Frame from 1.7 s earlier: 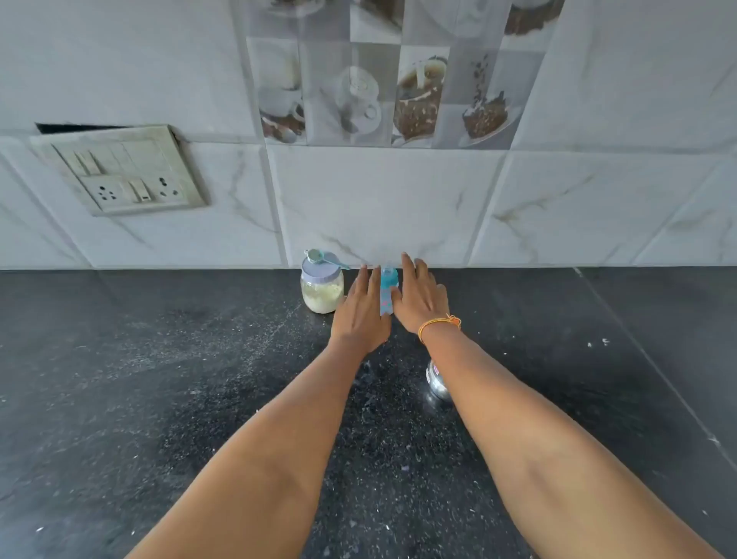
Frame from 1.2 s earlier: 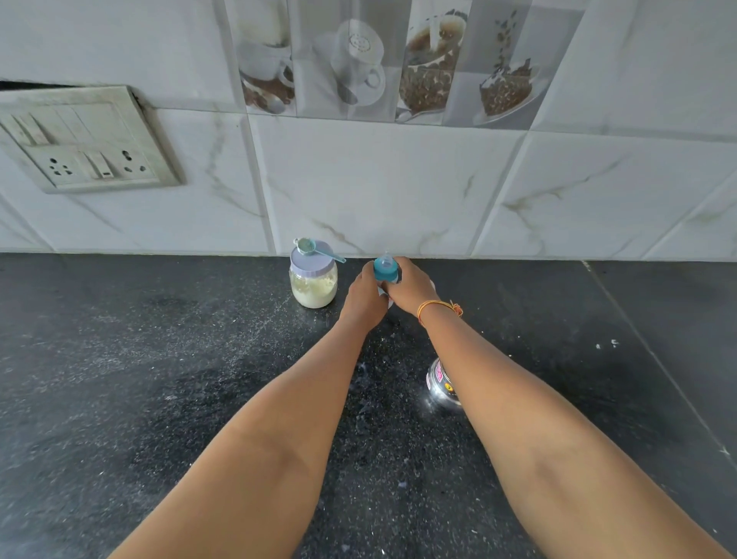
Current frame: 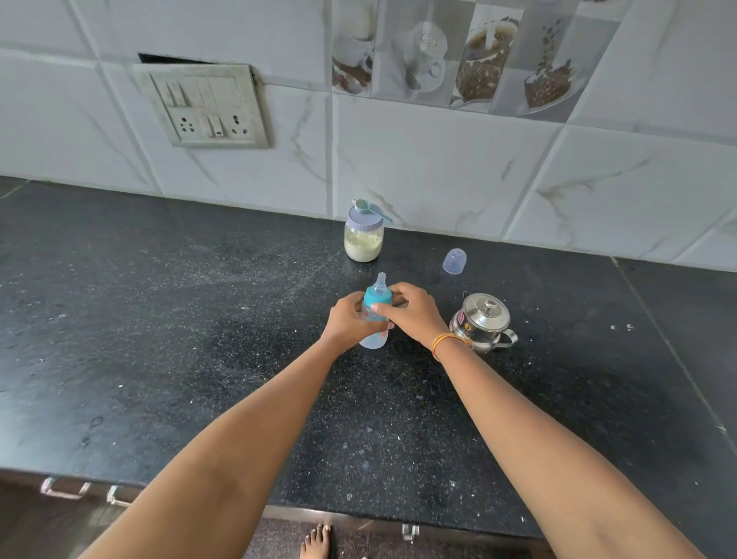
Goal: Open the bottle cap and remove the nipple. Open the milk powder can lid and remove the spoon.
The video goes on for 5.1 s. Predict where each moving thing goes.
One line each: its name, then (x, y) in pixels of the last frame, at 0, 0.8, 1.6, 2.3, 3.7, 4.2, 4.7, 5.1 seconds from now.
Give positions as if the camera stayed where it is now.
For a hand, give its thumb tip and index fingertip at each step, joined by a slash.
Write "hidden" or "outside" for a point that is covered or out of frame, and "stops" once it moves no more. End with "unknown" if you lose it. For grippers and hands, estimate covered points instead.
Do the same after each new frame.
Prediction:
clear patterned baby bottle: (374, 327) (386, 306) (401, 286) (395, 283) (394, 282) (387, 282) (379, 311) (379, 314)
teal bottle ring with nipple: (378, 295) (395, 260) (409, 246) (406, 244) (403, 240) (404, 237) (413, 305) (418, 320)
left hand: (390, 326)/(379, 305) (399, 305)/(401, 297) (420, 284)/(409, 276) (416, 283)/(406, 268) (415, 280)/(393, 262) (409, 286)/(389, 268) (389, 323)/(379, 295) (373, 336)/(376, 302)
right hand: (374, 306)/(383, 294) (377, 264)/(392, 264) (386, 253)/(389, 253) (400, 257)/(397, 233) (391, 249)/(396, 235) (398, 233)/(396, 235) (398, 295)/(418, 291) (398, 312)/(423, 304)

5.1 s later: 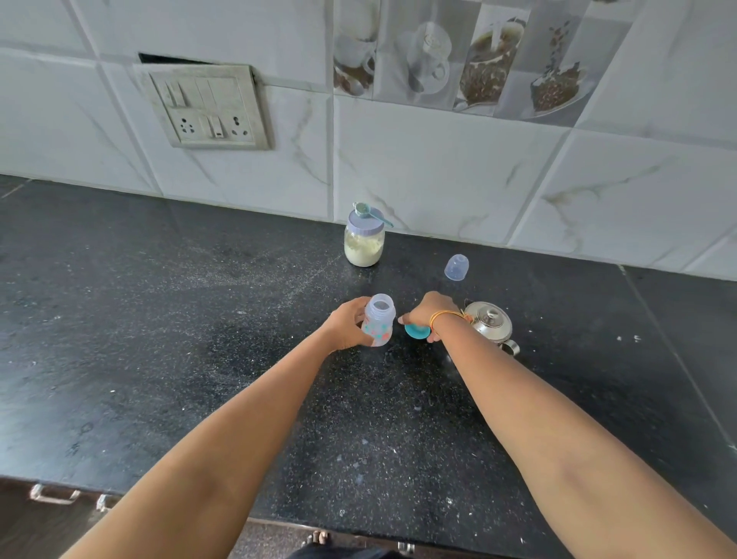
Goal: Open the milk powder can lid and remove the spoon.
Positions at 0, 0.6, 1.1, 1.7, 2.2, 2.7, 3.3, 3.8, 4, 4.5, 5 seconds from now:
glass milk powder jar: (364, 247) (364, 247) (362, 239) (344, 262) (316, 315) (320, 325) (319, 322) (318, 324) (318, 324) (318, 324) (329, 320)
lavender jar lid: (366, 221) (366, 221) (365, 217) (345, 236) (312, 281) (319, 294) (318, 293) (318, 296) (317, 295) (318, 293) (327, 288)
small light teal scoop: (370, 213) (370, 213) (365, 208) (346, 225) (313, 272) (315, 285) (319, 263) (280, 252) (268, 272) (271, 283) (294, 272)
left hand: (371, 345)/(375, 309) (356, 260)/(350, 244) (367, 247)/(349, 221) (356, 267)/(341, 238) (324, 318)/(310, 282) (330, 327)/(314, 290) (325, 298)/(309, 278) (292, 262)/(305, 271) (273, 287)/(280, 288) (289, 320)/(303, 296) (345, 324)/(334, 296)
right hand: (397, 320)/(423, 313) (385, 257)/(394, 259) (356, 225)/(382, 203) (334, 245)/(356, 227) (304, 295)/(325, 282) (318, 298)/(332, 280) (336, 272)/(337, 274) (319, 278)/(312, 272) (319, 294)/(323, 281) (309, 305)/(322, 275) (314, 307)/(334, 282)

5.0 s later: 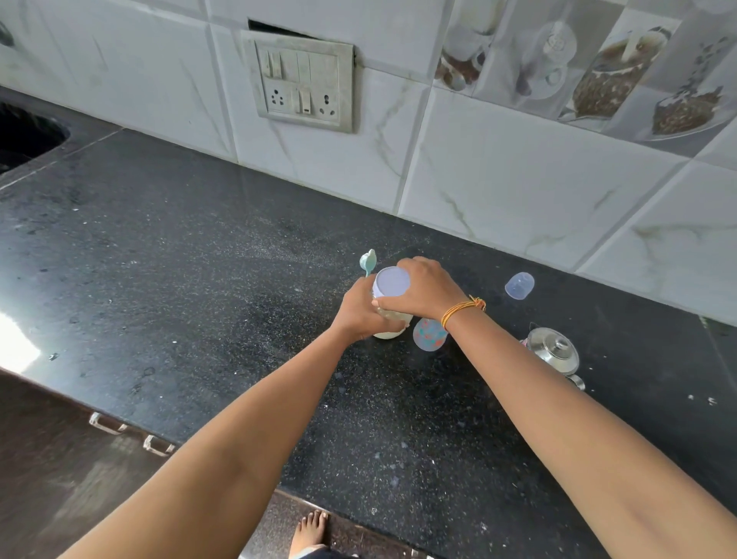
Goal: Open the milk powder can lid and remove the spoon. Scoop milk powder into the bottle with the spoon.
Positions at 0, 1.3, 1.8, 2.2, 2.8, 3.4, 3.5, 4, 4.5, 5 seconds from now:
glass milk powder jar: (390, 317) (386, 305) (393, 305) (393, 305) (391, 310) (391, 302) stops
lavender jar lid: (391, 284) (416, 294) (373, 357) (364, 359) stops
small light teal scoop: (367, 263) (359, 272) (325, 299) (339, 295) (404, 266) (396, 281) (396, 280) (398, 286) (399, 291) (395, 292)
left hand: (405, 324)/(397, 292) (393, 336)/(383, 281) (337, 327)/(344, 309) (326, 315)/(324, 306) (392, 310)/(364, 299) (410, 317)/(388, 272) (410, 315)/(392, 274) stops
right hand: (377, 300)/(399, 278) (402, 315)/(422, 275) (360, 384)/(380, 338) (362, 325)/(365, 332) (396, 286)/(390, 292) (423, 279)/(415, 278) (421, 275)/(416, 273) (400, 294)/(406, 295) (414, 279)/(420, 288) (410, 286)/(417, 289)

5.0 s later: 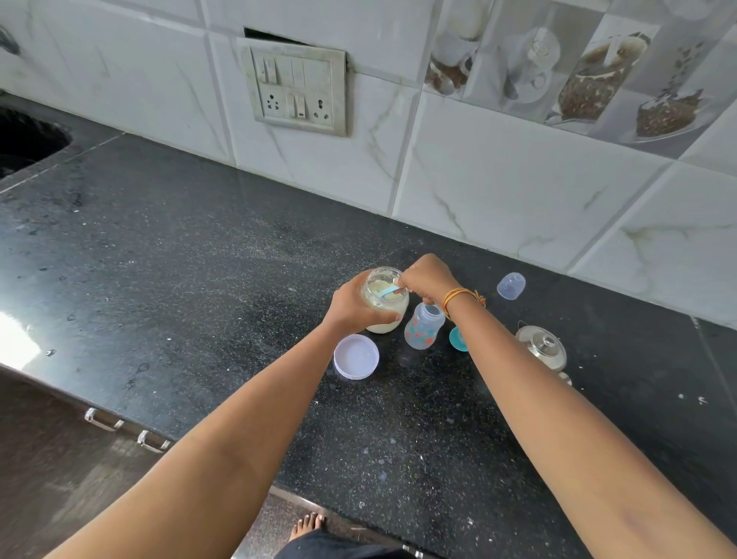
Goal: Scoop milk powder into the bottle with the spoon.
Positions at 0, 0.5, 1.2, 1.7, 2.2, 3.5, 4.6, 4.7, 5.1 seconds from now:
clear patterned baby bottle: (424, 326) (424, 326) (424, 326) (424, 326) (424, 326) (437, 322) (405, 266) (404, 263) (403, 258)
small light teal scoop: (386, 290) (390, 287) (387, 284) (402, 281) (405, 280) (449, 292) (425, 219) stops
left hand: (396, 316)/(382, 278) (398, 317)/(382, 279) (398, 318)/(383, 279) (399, 314)/(384, 276) (398, 330)/(366, 275) (450, 326)/(426, 311) (416, 259)/(390, 273) (415, 258)/(389, 271) (413, 255)/(393, 263)
right hand: (400, 284)/(406, 287) (407, 275)/(411, 285) (409, 276)/(412, 280) (426, 282)/(423, 287) (431, 286)/(429, 288) (476, 300)/(464, 308) (459, 214)/(449, 226) (458, 212)/(451, 219) (455, 211)/(447, 210)

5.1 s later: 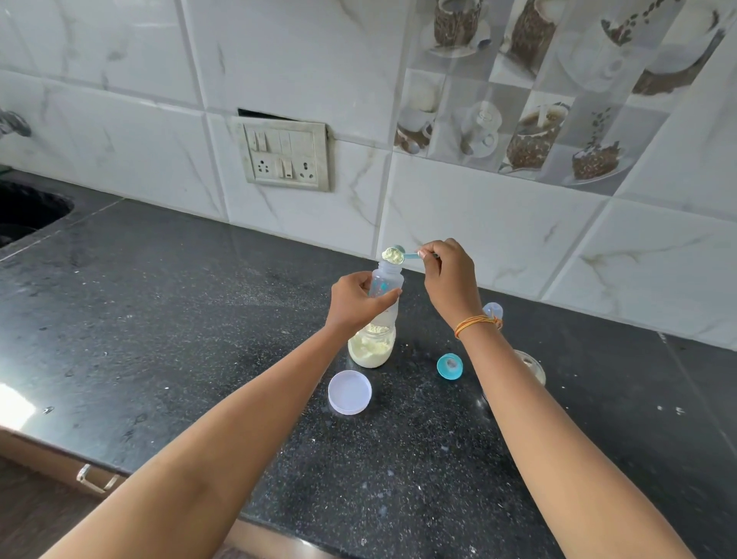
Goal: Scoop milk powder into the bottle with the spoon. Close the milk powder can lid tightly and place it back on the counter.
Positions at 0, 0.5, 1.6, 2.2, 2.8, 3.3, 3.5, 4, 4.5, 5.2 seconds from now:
clear patterned baby bottle: (386, 293) (384, 295) (385, 294) (374, 288) (335, 304) (333, 331) (334, 334) (334, 327) stops
lavender jar lid: (349, 392) (349, 392) (349, 392) (349, 392) (349, 392) (349, 392) (349, 392) (349, 392) (366, 368) (383, 320)
small light teal scoop: (401, 255) (399, 260) (397, 260) (400, 257) (378, 324) (373, 330) (375, 328) (381, 328) (381, 328) hidden
left hand: (395, 290)/(378, 299) (396, 291)/(379, 299) (399, 291)/(384, 289) (388, 287)/(373, 281) (347, 305)/(332, 295) (337, 339)/(324, 317) (338, 345)/(324, 319) (336, 367)/(323, 371) (355, 376)/(353, 377) (373, 353)/(353, 330)
right hand: (427, 249)/(421, 249) (423, 261)/(415, 260) (421, 266)/(416, 256) (424, 266)/(416, 265) (391, 317)/(387, 326) (384, 319)/(381, 329) (381, 314)/(379, 313) (400, 348)/(400, 351) (366, 376)/(369, 355) (368, 343)/(381, 302)

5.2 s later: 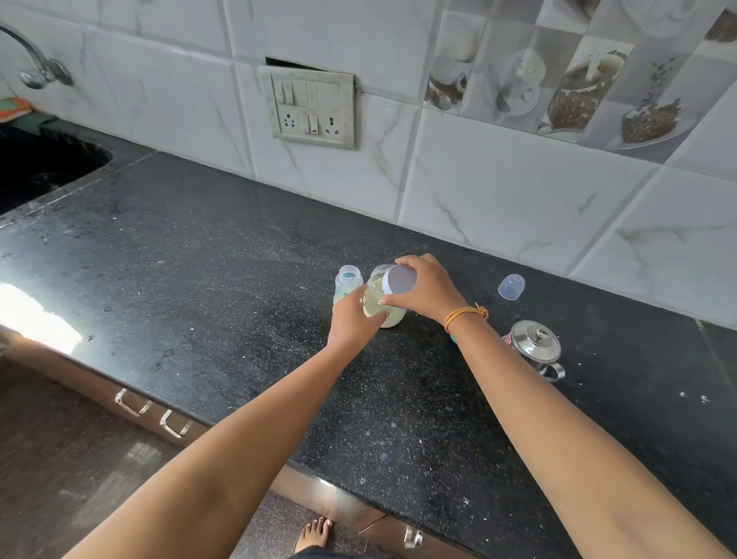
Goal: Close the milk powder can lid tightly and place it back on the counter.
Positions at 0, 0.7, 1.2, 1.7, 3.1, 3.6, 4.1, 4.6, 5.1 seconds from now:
glass milk powder jar: (383, 300) (396, 297) (396, 297) (397, 298) (393, 303) (391, 306) (399, 298) (437, 257) (450, 251)
lavender jar lid: (398, 280) (391, 276) (395, 277) (393, 276) (392, 280) (388, 278) (406, 282) (447, 234) (456, 232)
left hand: (385, 312)/(368, 289) (412, 312)/(388, 280) (413, 313)/(389, 280) (411, 314)/(388, 282) (408, 319)/(390, 283) (412, 321)/(395, 290) (418, 318)/(395, 283) (452, 269)/(428, 236) (455, 264)/(440, 234)
right hand: (381, 301)/(397, 262) (385, 296)/(388, 264) (401, 293)/(381, 265) (396, 297)/(383, 270) (380, 292)/(380, 258) (377, 267)/(391, 259) (391, 307)/(415, 270) (429, 247)/(453, 236) (439, 244)/(463, 232)

